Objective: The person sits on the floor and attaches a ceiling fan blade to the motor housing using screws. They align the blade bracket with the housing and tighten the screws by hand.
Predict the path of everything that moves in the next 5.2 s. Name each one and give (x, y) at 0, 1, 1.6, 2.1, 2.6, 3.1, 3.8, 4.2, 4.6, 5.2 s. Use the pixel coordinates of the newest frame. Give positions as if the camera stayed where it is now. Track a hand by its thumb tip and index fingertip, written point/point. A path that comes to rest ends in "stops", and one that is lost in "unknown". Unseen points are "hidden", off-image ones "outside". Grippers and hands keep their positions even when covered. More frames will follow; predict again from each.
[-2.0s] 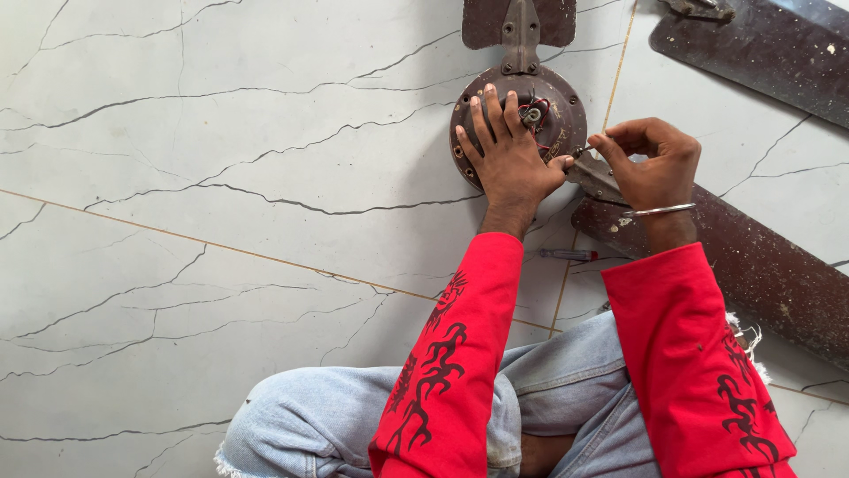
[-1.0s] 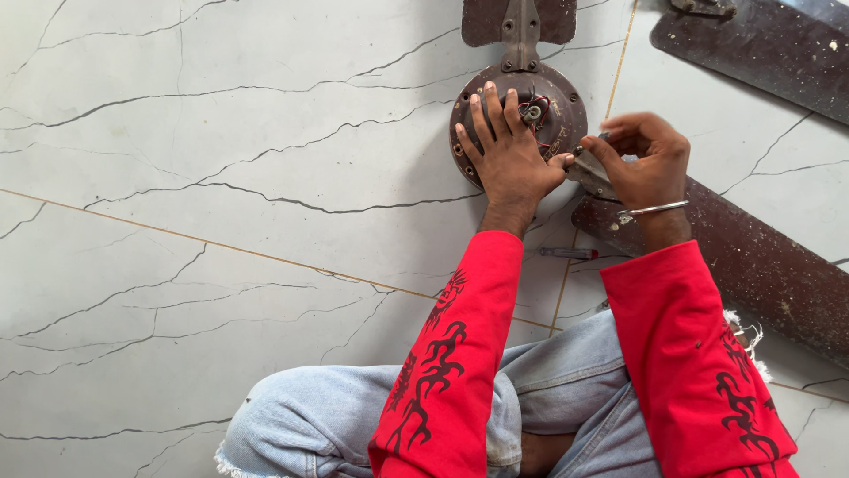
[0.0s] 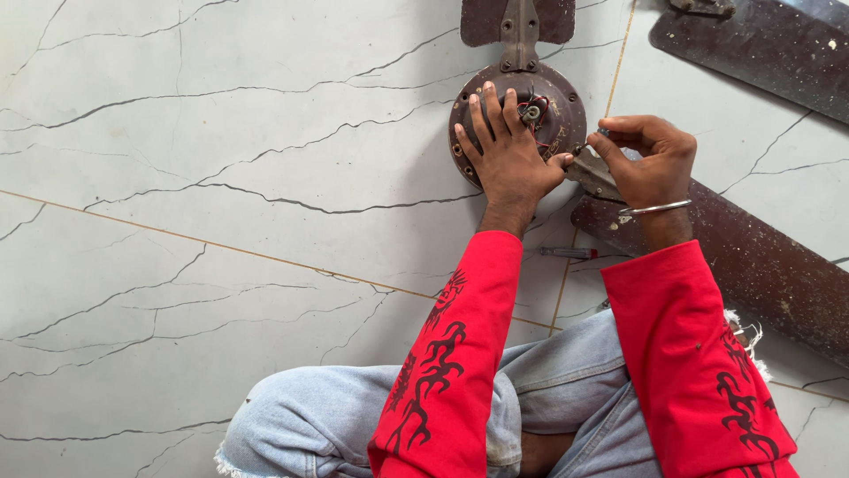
right hand: (594, 136)/(606, 123) (585, 138)/(612, 139) (595, 136)/(603, 124) (595, 134)/(600, 121) (588, 137)/(602, 130) (592, 136)/(610, 135) (593, 136)/(597, 124) (595, 135)/(599, 123) (593, 136)/(600, 124) (593, 137)/(595, 119)

